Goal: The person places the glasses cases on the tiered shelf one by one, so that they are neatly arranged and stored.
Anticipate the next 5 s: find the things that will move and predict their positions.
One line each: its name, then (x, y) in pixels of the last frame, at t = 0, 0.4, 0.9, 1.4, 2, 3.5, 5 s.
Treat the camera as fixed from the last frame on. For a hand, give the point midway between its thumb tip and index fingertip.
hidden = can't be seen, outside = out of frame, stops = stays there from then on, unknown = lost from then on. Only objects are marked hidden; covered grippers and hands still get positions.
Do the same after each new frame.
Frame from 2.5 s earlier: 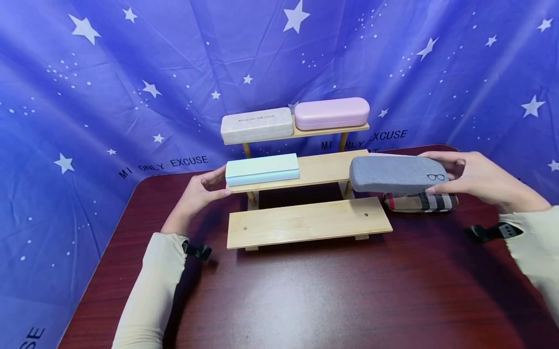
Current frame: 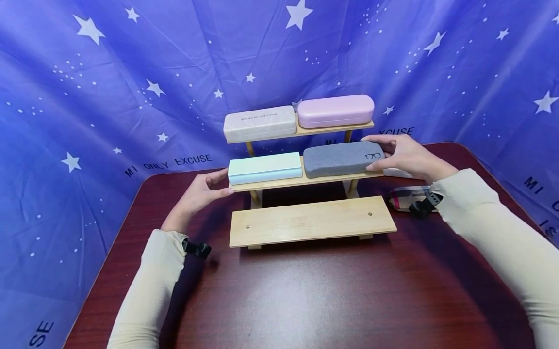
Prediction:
plaid glasses case: (414, 199) (414, 199) (414, 199) (414, 199) (414, 199) (424, 201) (380, 209)
right hand: (369, 153) (368, 152) (398, 158) (435, 182) (442, 192) (447, 199) (408, 206)

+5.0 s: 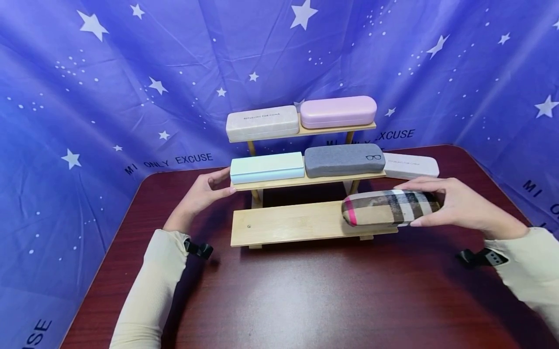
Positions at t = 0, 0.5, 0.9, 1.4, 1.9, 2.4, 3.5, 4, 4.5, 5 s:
plaid glasses case: (390, 208) (351, 211) (322, 215) (295, 218) (274, 220) (268, 220) stops
right hand: (410, 208) (369, 211) (340, 214) (312, 218) (288, 219) (280, 219) (287, 216) (307, 213) (340, 211) (384, 202)

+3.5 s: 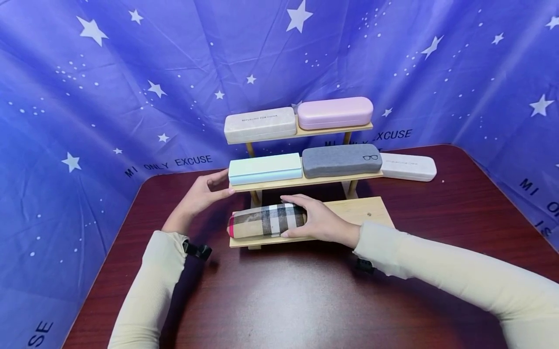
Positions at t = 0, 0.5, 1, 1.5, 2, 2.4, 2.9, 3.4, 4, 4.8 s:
right hand: (285, 216) (304, 213) (338, 211) (381, 202) (400, 187) (410, 177) (417, 167) (415, 163) (416, 159) (420, 163)

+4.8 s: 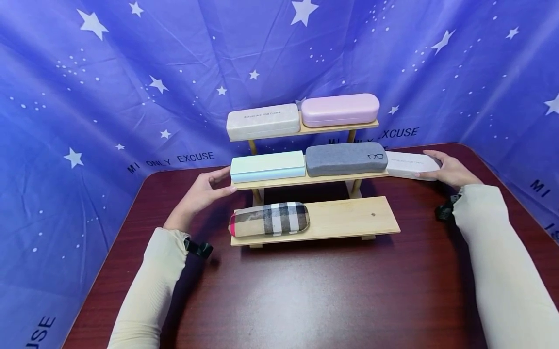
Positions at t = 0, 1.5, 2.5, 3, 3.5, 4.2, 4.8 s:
white glasses case: (412, 165) (421, 163) (438, 148) (426, 150) (406, 166) (382, 193) (365, 204)
right hand: (427, 162) (440, 164) (460, 149) (451, 149) (432, 165) (403, 193) (386, 202)

